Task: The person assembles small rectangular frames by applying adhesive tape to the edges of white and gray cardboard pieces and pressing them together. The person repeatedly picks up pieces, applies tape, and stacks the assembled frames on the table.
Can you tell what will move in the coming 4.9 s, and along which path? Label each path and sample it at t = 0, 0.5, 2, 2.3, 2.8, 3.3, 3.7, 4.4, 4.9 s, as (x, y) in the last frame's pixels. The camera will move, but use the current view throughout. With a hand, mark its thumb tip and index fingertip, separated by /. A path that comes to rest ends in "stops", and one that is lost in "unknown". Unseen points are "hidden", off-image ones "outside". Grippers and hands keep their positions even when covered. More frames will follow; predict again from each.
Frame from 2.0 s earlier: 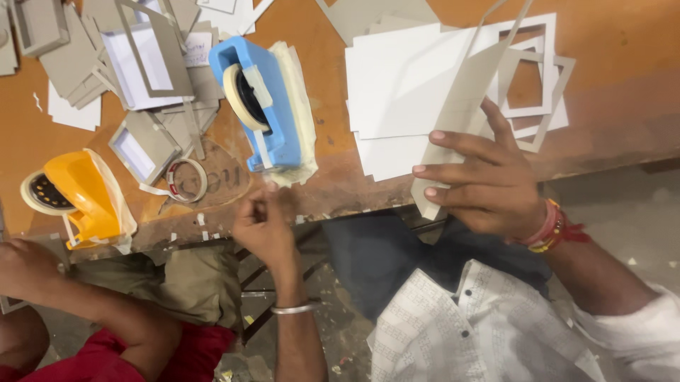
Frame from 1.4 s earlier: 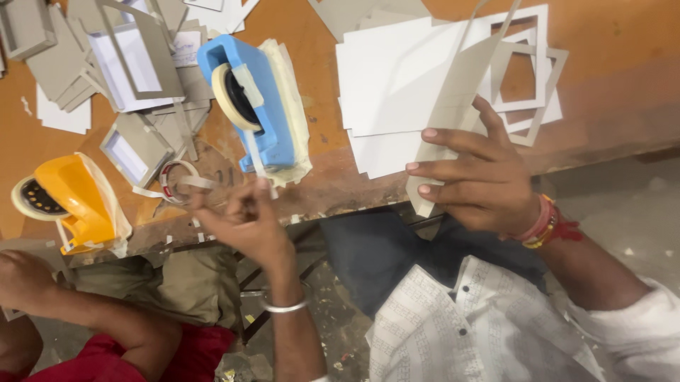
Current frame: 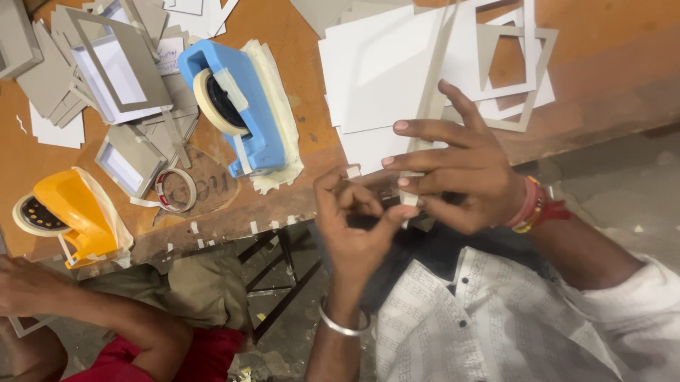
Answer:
gray and white cardboard blank with window: (428, 106) (428, 107) (475, 103) (471, 102) (467, 100) (472, 101) (472, 101) (479, 100) (482, 103)
small piece of masking tape: (353, 172) (318, 173) (389, 210) (377, 200) (352, 197) (439, 214) (438, 211) hidden hidden
left hand: (403, 206)/(354, 172) (393, 202)/(337, 165) (439, 220)/(395, 190) (436, 215)/(378, 177) (420, 212)/(354, 175) (437, 222)/(437, 229) (436, 216)/(437, 226) (438, 207)/(412, 191) (380, 172)/(374, 169)
right hand: (414, 193)/(406, 196) (396, 202)/(399, 181) (432, 198)/(459, 189) (438, 215)/(440, 189) (435, 225)/(417, 196) (425, 225)/(422, 197) (422, 224)/(418, 195) (424, 220)/(415, 158) (425, 212)/(428, 185)

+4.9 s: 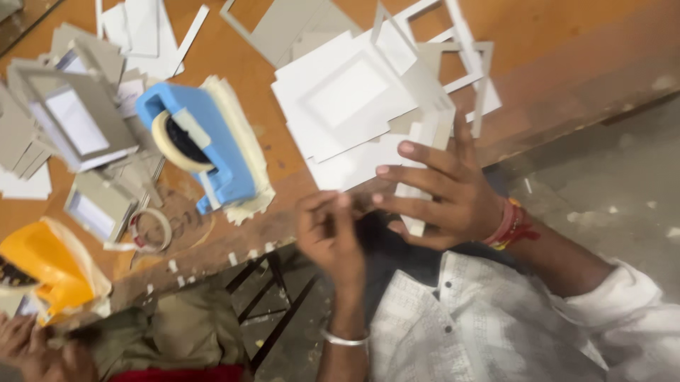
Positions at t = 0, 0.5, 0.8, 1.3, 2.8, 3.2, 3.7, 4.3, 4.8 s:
gray and white cardboard blank with window: (427, 119) (471, 126) (461, 131) (412, 183) (363, 154) (365, 157) (365, 158) stops
left hand: (343, 194)/(338, 191) (436, 214)/(450, 208) (445, 235)/(450, 226) (417, 221)/(418, 217) (343, 203)/(342, 196) (348, 209)/(346, 201) stops
right hand: (393, 227)/(388, 202) (501, 211)/(539, 168) (464, 160)/(469, 128) (405, 178)/(405, 160) (400, 191)/(386, 181) (406, 192)/(390, 184) (405, 193)/(391, 186) (395, 203)/(361, 166) (395, 203)/(380, 180)

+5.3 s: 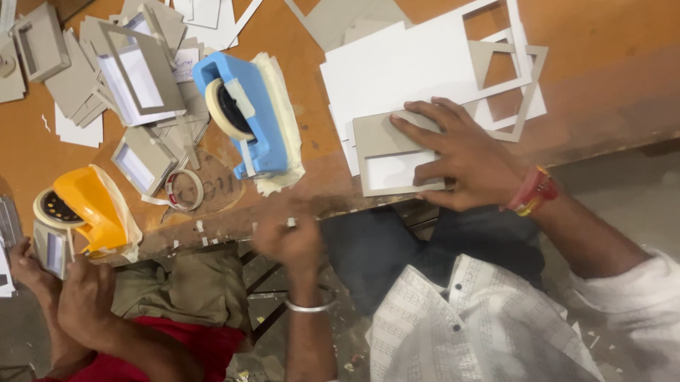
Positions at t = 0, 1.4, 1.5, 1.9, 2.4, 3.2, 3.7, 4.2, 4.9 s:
gray and white cardboard blank with window: (397, 155) (399, 161) (395, 162) (397, 172) (400, 173) (399, 188) (429, 193) (429, 166) (411, 154)
small piece of masking tape: hidden (227, 202) (245, 215) (348, 214) (357, 208) (355, 214) (348, 228) (317, 169) (369, 190)
left hand: (300, 194)/(298, 192) (273, 200)/(225, 200) (297, 217)/(255, 213) (385, 220)/(351, 211) (389, 210)/(356, 203) (394, 218)/(355, 210) (391, 235)/(348, 221) (368, 177)/(325, 165) (392, 195)/(373, 166)
right hand: (424, 198)/(424, 181) (426, 201)/(426, 186) (426, 206)/(428, 192) (423, 212)/(429, 199) (422, 215)/(413, 193) (415, 231)/(387, 185) (423, 244)/(413, 199) (426, 229)/(442, 181) (427, 199)/(405, 153)

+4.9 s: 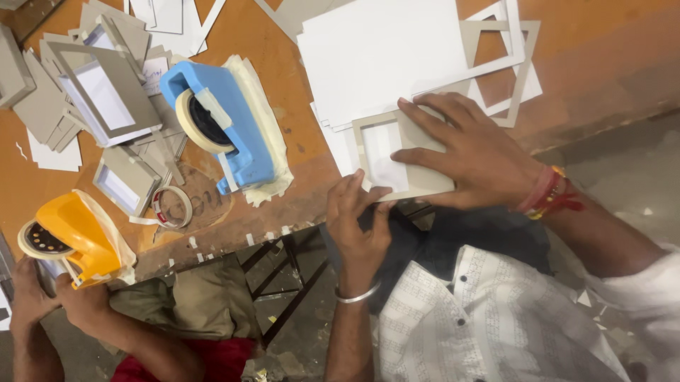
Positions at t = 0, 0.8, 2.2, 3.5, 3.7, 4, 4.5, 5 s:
gray and white cardboard blank with window: (402, 155) (401, 163) (391, 198) (420, 159) (422, 160) (419, 160) stops
small piece of masking tape: (360, 199) (422, 214) hidden (394, 127) (398, 127) (395, 127) stops
small piece of masking tape: hidden hidden hidden hidden hidden (228, 166) (166, 194) (260, 230)
left hand: (385, 199)/(362, 173) (426, 217)/(430, 222) (375, 229)/(320, 203) (318, 223)/(312, 224) (231, 210)/(222, 207) (225, 175)/(232, 175) (216, 200)/(186, 192) (294, 222)/(267, 224)
right hand: (423, 201)/(395, 155) (434, 211)/(419, 173) (450, 216)/(430, 213) (440, 207)/(412, 158) (442, 200)/(415, 162) (440, 199)/(413, 164) stops

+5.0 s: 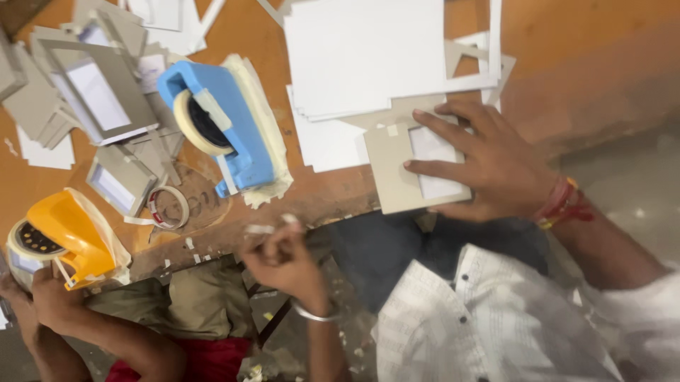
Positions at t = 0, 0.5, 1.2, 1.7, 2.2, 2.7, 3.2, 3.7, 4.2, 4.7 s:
gray and white cardboard blank with window: (416, 166) (421, 168) (422, 162) (422, 164) (420, 168) (421, 169) (420, 170) (447, 219) (442, 250) (424, 176)
small piece of masking tape: (392, 132) (396, 134) (396, 134) (395, 132) (394, 135) (396, 136) (399, 135) (426, 171) (412, 202) (423, 137)
small piece of masking tape: (290, 219) (365, 224) (374, 219) (381, 219) (406, 229) (407, 204) (407, 208) (428, 260) (445, 292) (390, 207)
small piece of masking tape: (259, 229) (342, 251) (349, 245) (355, 241) (350, 224) (359, 198) (355, 190) (364, 230) (335, 223) (309, 205)
left hand: (294, 222)/(267, 223) (390, 225)/(346, 233) (387, 218)/(344, 236) (389, 218)/(349, 234) (403, 230)/(347, 222) (409, 206)/(360, 199) (405, 212)/(355, 194) (421, 262)/(364, 224) (421, 246)/(340, 220) (381, 210)/(312, 205)
right hand: (440, 207)/(411, 169) (441, 211)/(417, 175) (436, 216)/(447, 196) (443, 211)/(429, 172) (440, 212)/(420, 189) (446, 209)/(424, 187) (447, 214)/(428, 198) (473, 272)/(453, 249) (491, 310)/(462, 278) (438, 239)/(429, 190)

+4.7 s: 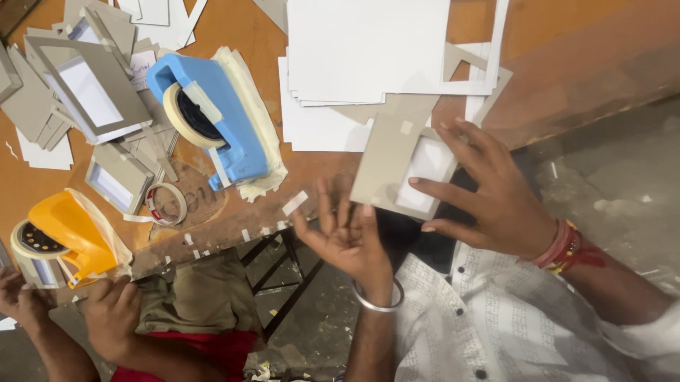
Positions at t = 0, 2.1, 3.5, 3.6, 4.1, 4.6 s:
gray and white cardboard blank with window: (407, 168) outside outside outside hidden hidden
white cardboard blank with window: (391, 42) (391, 42) (442, 191) (463, 214) (455, 230) (476, 241)
small piece of masking tape: (294, 203) (282, 139) (329, 166) (356, 173) (354, 200) (363, 233)
left hand: (367, 204)/(298, 202) (316, 145)/(286, 133) (396, 199)/(328, 161) (411, 218)/(349, 167) (425, 213)/(363, 191) (398, 223)/(358, 229)

